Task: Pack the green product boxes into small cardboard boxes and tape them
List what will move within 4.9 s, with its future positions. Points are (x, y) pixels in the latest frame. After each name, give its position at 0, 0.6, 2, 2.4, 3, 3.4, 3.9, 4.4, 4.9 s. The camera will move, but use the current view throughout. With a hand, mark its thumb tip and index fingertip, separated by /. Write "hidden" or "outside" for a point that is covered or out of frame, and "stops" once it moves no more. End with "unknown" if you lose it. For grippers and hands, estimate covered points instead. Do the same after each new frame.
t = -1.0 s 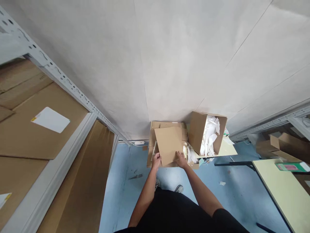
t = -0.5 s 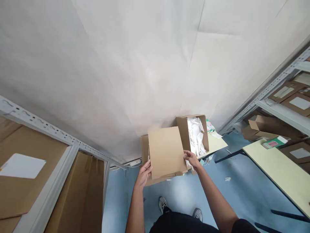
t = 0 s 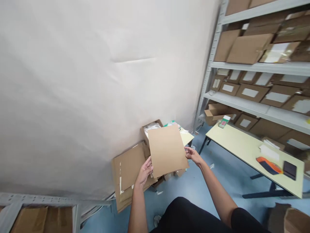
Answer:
small brown cardboard box: (168, 150) (220, 139) (244, 129) (248, 130) (246, 128) (246, 128) (246, 128) (242, 130) (244, 129)
left hand: (154, 166)/(152, 156) (204, 141)/(202, 135) (251, 135)/(238, 128) (247, 118)/(238, 116) (239, 121)/(232, 118) (238, 121)/(232, 118) (240, 125)/(237, 122) unknown

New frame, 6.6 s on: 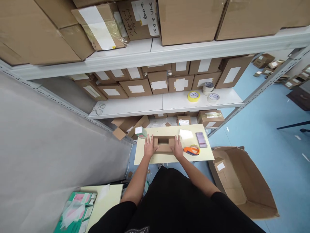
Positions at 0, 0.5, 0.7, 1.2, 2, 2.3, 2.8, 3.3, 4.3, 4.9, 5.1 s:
orange and blue tape dispenser: (192, 150) (192, 150) (192, 150) (192, 150) (191, 148) (190, 148) (168, 144) (168, 146) (165, 146) (164, 144) (162, 145)
left hand: (159, 146)/(153, 135) (159, 148)/(156, 144) (159, 150)/(156, 144) (163, 154)/(159, 144) (163, 159)/(159, 145) (162, 159)/(159, 145) (162, 159)/(160, 145) (160, 140)/(162, 144) (154, 138)/(153, 139) (145, 143)/(144, 143) (146, 145)/(145, 145)
right hand: (171, 146)/(175, 136) (171, 147)/(171, 142) stops

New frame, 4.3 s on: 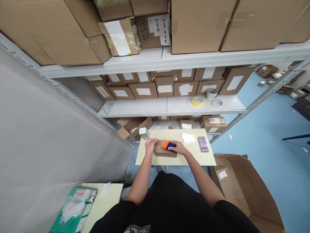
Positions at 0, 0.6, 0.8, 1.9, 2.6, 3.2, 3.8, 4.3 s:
orange and blue tape dispenser: (169, 146) (167, 144) (165, 145) (162, 144) stops
left hand: (158, 138)/(157, 139) (148, 142)/(147, 142) (149, 144)/(148, 145) (154, 148)/(152, 146) (154, 145)/(153, 144) (147, 143)/(148, 140) (149, 144)/(152, 140) (157, 150)/(156, 142)

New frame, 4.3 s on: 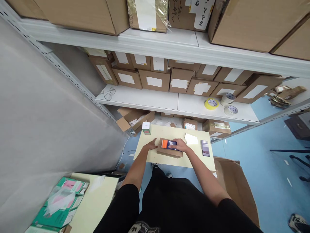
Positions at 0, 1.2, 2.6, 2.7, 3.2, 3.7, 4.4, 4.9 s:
small brown cardboard box: (170, 148) (169, 148) (171, 148) (171, 148) (170, 147) (170, 148) (170, 148) (173, 141)
orange and blue tape dispenser: (169, 144) (182, 146) (195, 151) (194, 150) (190, 154) (195, 155) stops
left hand: (159, 149)/(158, 140) (157, 153)/(166, 140) (166, 153)/(173, 144) (169, 155)/(174, 144) (169, 156)/(174, 145) (169, 156)/(173, 144) (167, 146)/(159, 138) (164, 145)/(160, 138)
right hand: (169, 147)/(172, 146) (181, 148)/(188, 147) (195, 154)/(200, 150) (194, 154)/(199, 149) (186, 154)/(188, 152) (192, 155)/(192, 155) (180, 149)/(180, 152) (185, 146)/(184, 145)

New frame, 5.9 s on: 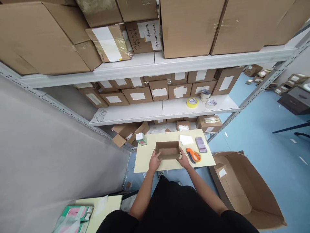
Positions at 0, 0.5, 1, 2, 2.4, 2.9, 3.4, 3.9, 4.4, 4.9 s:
small brown cardboard box: (168, 150) (162, 161) (135, 199) outside outside outside outside (164, 177) (169, 153) (164, 149)
white packing paper sheet: hidden hidden hidden hidden outside outside outside (152, 180) (162, 150) (156, 146)
left hand: (162, 159)/(161, 153) (156, 172)/(158, 171) (133, 219)/(137, 214) outside outside outside outside (159, 196)/(161, 192) (161, 161)/(164, 160) (153, 156)/(156, 156)
right hand: (178, 158)/(179, 148) (172, 160)/(172, 150) (137, 194)/(133, 182) outside outside outside outside (162, 177)/(159, 163) (172, 152)/(173, 142) (157, 139)/(158, 133)

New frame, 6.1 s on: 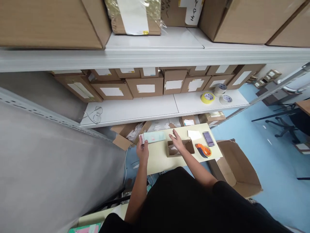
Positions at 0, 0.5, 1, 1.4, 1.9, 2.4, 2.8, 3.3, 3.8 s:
small brown cardboard box: (180, 148) (180, 148) (183, 147) (185, 149) (183, 149) (182, 145) (182, 145) (184, 145) (186, 154)
green product box: (155, 137) (179, 142) (180, 147) (182, 150) (181, 150) (181, 146) (181, 145) (181, 146) (183, 154)

